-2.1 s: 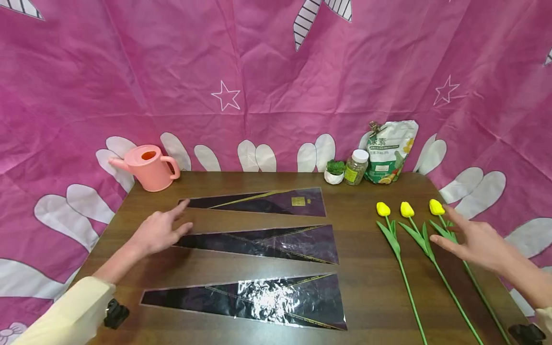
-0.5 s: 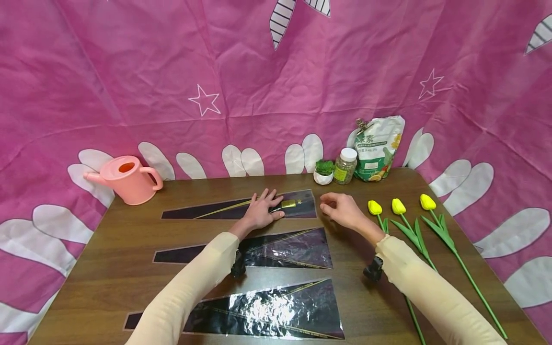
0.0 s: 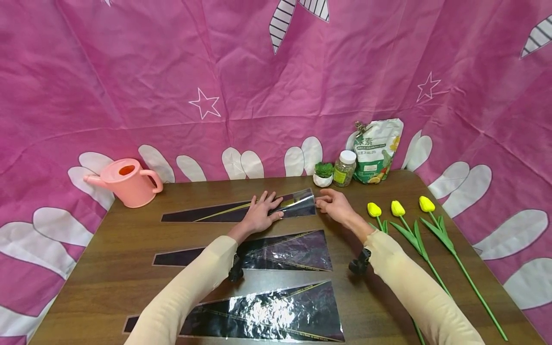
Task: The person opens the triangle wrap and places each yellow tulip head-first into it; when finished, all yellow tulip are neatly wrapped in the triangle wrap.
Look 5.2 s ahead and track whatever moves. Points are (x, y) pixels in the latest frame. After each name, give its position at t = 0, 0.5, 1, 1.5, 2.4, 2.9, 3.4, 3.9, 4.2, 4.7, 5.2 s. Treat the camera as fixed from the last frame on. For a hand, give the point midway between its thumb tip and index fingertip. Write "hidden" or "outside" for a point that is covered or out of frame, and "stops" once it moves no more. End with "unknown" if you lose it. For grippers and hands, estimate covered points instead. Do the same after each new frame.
right hand: (317, 197) (313, 200) (311, 204) (312, 203) (311, 202) (307, 208) (308, 206) (309, 201) (308, 203) stops

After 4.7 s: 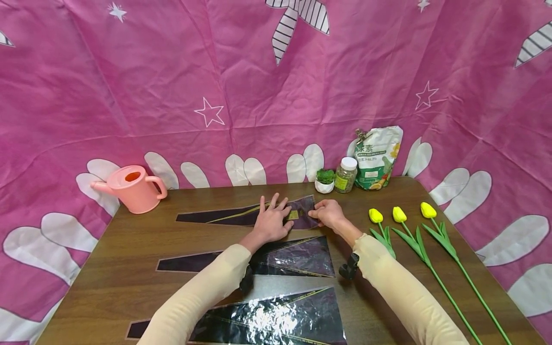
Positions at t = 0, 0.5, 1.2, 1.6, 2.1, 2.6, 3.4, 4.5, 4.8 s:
black triangle wrap with gold label: (260, 216) (252, 219) stops
right hand: (310, 212) (310, 212) (310, 213) (310, 212) (311, 212) (311, 213) (313, 201) (371, 218) (393, 246)

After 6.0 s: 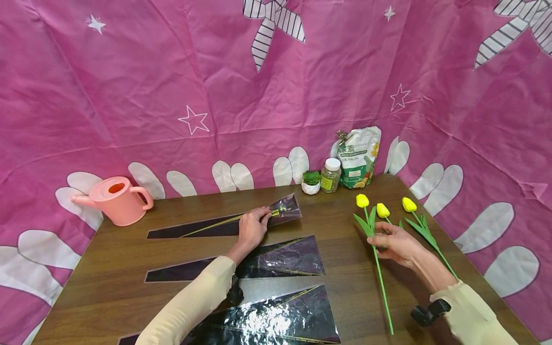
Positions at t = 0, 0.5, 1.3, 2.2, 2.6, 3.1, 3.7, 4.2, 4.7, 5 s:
yellow tulip with green stem: (373, 243) (371, 209) (358, 187) (329, 196) (321, 201) (314, 205) (307, 209) (304, 209) stops
right hand: (365, 234) (372, 200) (367, 181) (335, 192) (328, 197) (322, 200) (324, 202) stops

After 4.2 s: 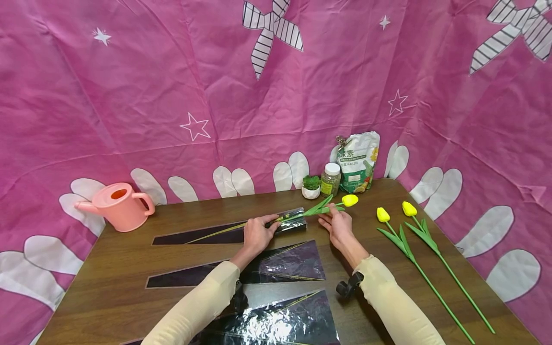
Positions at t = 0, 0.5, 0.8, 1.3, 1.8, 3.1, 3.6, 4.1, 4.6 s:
yellow tulip with green stem: (304, 214) (303, 214) (300, 215) (297, 216) (289, 218) (291, 221) (289, 223) (276, 223) (269, 223)
right hand: (326, 205) (329, 207) (326, 206) (322, 208) (315, 213) (335, 215) (336, 213) (321, 214) (314, 216)

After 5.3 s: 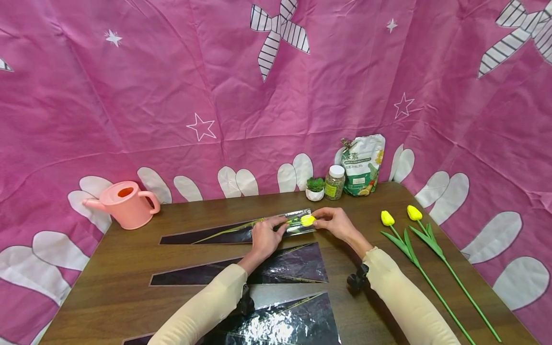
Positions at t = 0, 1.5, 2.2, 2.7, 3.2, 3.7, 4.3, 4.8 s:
yellow tulip with green stem: (264, 225) (252, 225) stops
left hand: (286, 222) (287, 220) (288, 236) (292, 259) (299, 264) (298, 263) stops
right hand: (311, 220) (308, 213) (330, 227) (336, 250) (332, 254) (326, 250) (318, 250) (317, 250)

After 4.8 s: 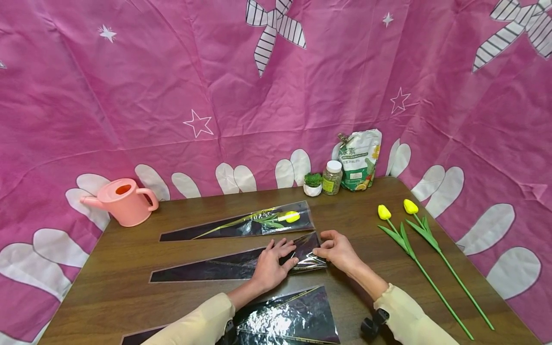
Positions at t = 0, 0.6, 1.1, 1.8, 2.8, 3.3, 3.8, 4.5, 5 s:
right hand: (315, 244) (316, 245) (317, 243) (317, 241) (358, 227) (397, 224) (400, 236) unknown

